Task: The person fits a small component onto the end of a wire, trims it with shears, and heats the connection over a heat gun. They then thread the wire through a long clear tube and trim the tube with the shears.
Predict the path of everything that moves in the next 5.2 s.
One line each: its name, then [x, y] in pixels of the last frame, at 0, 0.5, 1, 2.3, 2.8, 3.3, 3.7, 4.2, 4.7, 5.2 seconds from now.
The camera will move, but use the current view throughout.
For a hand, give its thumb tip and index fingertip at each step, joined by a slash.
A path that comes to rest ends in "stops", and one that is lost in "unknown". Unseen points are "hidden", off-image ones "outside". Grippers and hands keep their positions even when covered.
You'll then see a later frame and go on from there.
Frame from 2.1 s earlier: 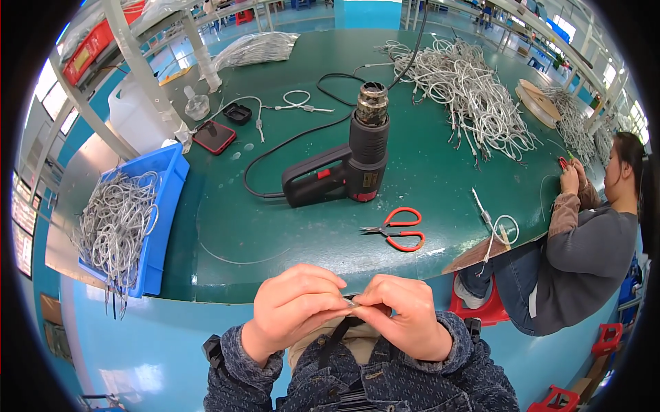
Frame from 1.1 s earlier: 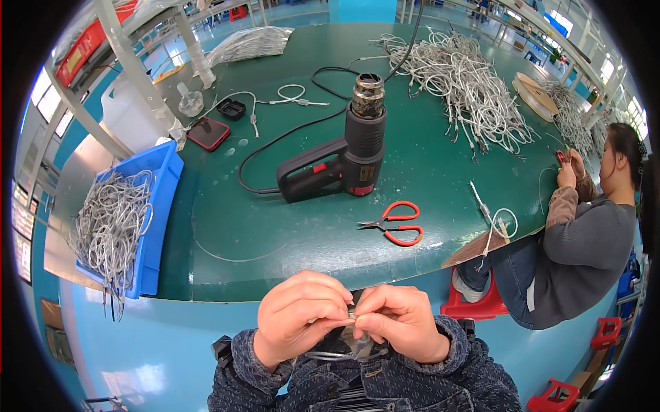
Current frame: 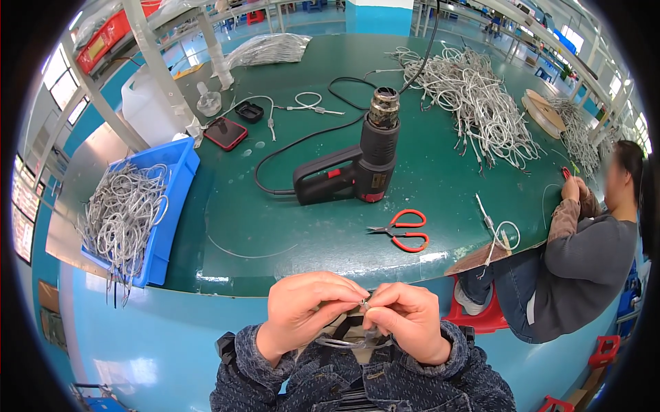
looped silver wire with clear connector: [366, 338] [366, 339] [371, 331] [374, 323] [376, 327] [376, 327] [379, 329] [384, 322] [355, 289] [351, 285]
left hand: [357, 305]/[353, 298] [354, 301]/[355, 297] [357, 282]/[359, 269] [357, 274]/[360, 264] [360, 271]/[365, 261] [360, 272]/[361, 267] [362, 276]/[361, 269] [360, 281]/[363, 269] [347, 276]/[342, 273] [347, 282]/[343, 276]
right hand: [367, 311]/[368, 312] [365, 309]/[363, 307] [376, 281]/[364, 287] [377, 275]/[367, 283] [376, 274]/[365, 285] [374, 276]/[362, 286] [378, 273]/[363, 285] [377, 268]/[364, 284] [371, 277]/[366, 265] [364, 278]/[362, 271]

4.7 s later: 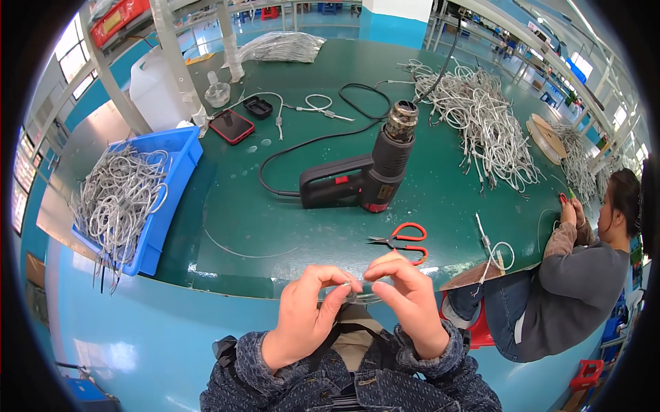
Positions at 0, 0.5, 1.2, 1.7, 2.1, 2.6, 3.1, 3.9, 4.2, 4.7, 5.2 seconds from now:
looped silver wire with clear connector: [357, 298] [352, 294] [355, 293] [355, 293] [355, 293] [355, 294] [354, 294] [346, 295] [339, 299] [309, 310] [298, 298]
left hand: [351, 285]/[346, 281] [348, 290]/[345, 284] [353, 292]/[347, 285] [351, 292]/[345, 284] [350, 293]/[346, 286] [350, 292]/[346, 286] [348, 292]/[345, 286] [341, 290]/[339, 284] [336, 283]/[335, 279] [304, 280]/[310, 277] [284, 271]/[289, 276]
right hand: [373, 287]/[368, 275] [366, 287]/[365, 281] [362, 287]/[363, 284] [366, 283]/[362, 277] [364, 289]/[367, 282] [362, 290]/[367, 286] [362, 290]/[368, 283] [355, 288]/[359, 282] [352, 283]/[357, 278] [356, 267]/[356, 262] [418, 253]/[410, 233]

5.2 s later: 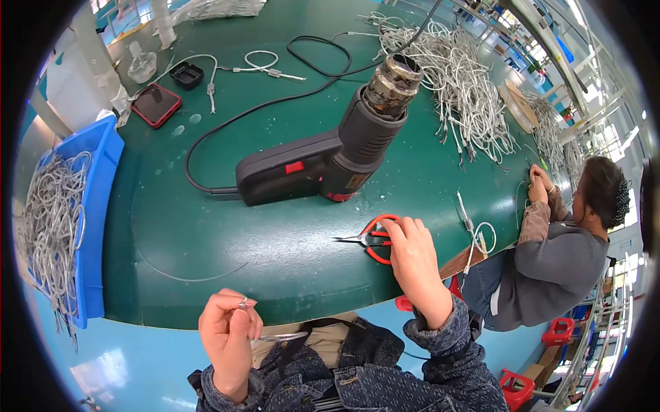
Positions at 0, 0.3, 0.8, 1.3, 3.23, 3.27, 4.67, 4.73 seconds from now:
looped silver wire with clear connector: [263, 336] [262, 341] [225, 379] outside [242, 353] [244, 351] [283, 338] [281, 338]
red-handled shears: [373, 240] [385, 242] [393, 237] stops
long thin clear tube: [168, 275] [168, 275] [168, 275] [168, 275] [168, 275] [168, 275] [240, 250] [241, 249]
left hand: [238, 306]/[245, 307] [237, 309]/[245, 310] [185, 349]/[197, 348] [164, 400]/[170, 395] [214, 311]/[228, 308] [216, 309]/[230, 306] [293, 299]/[294, 290] [290, 298]/[292, 290]
right hand: [395, 245]/[386, 224] [409, 246]/[398, 222] [307, 361]/[297, 359] [257, 376]/[259, 370] [315, 358]/[303, 350] [312, 346]/[300, 338] [308, 291]/[306, 284] [318, 283]/[314, 274]

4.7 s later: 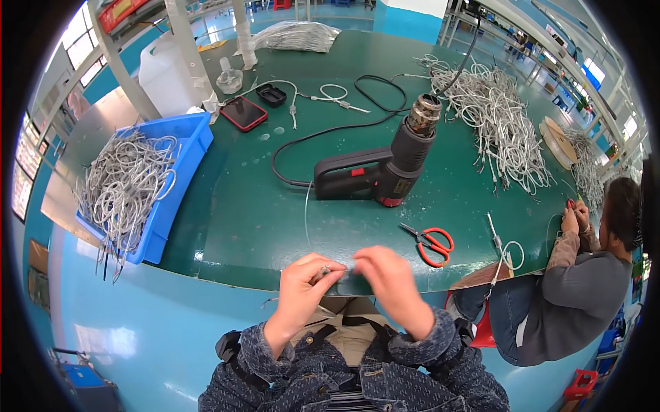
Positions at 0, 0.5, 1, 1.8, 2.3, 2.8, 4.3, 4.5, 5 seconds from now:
looped silver wire with clear connector: [321, 307] [322, 313] [323, 315] [324, 313] [323, 310] [324, 308] [310, 311] [312, 315] [321, 322]
red-handled shears: [429, 243] [393, 281] [357, 288] [358, 289] [356, 284] [356, 284] [415, 247] [421, 244] [421, 244]
long thin clear tube: [307, 227] [312, 230] [314, 229] [312, 228] [313, 226] [312, 227] [270, 232] stops
left hand: [337, 274]/[340, 266] [337, 268]/[340, 265] [336, 268]/[340, 265] [336, 270]/[338, 267] [336, 266]/[336, 266] [335, 265]/[337, 265] [333, 256]/[332, 259] [336, 260]/[336, 263] [336, 264]/[341, 267]
right hand: [363, 263]/[361, 255] [392, 271]/[391, 250] [343, 291]/[351, 266] [343, 290]/[350, 264] [346, 286]/[352, 260] [346, 284]/[351, 258] [421, 248]/[419, 228] [378, 265]/[376, 246] [346, 268]/[347, 262]

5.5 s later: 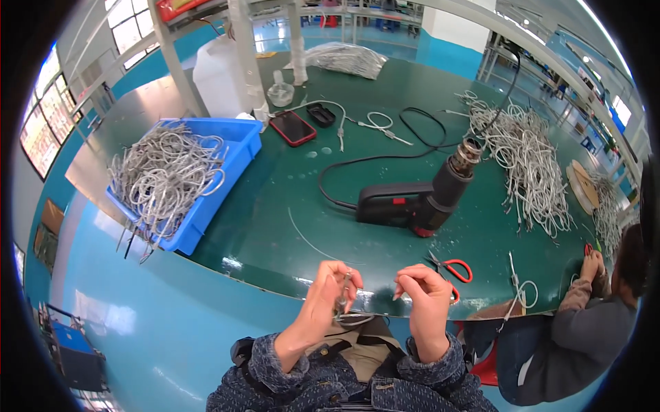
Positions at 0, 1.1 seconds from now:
looped silver wire with clear connector: [344, 312] [362, 318]
left hand: [342, 273]/[348, 275] [362, 296]/[361, 297]
right hand: [401, 278]/[400, 275] [377, 288]/[373, 289]

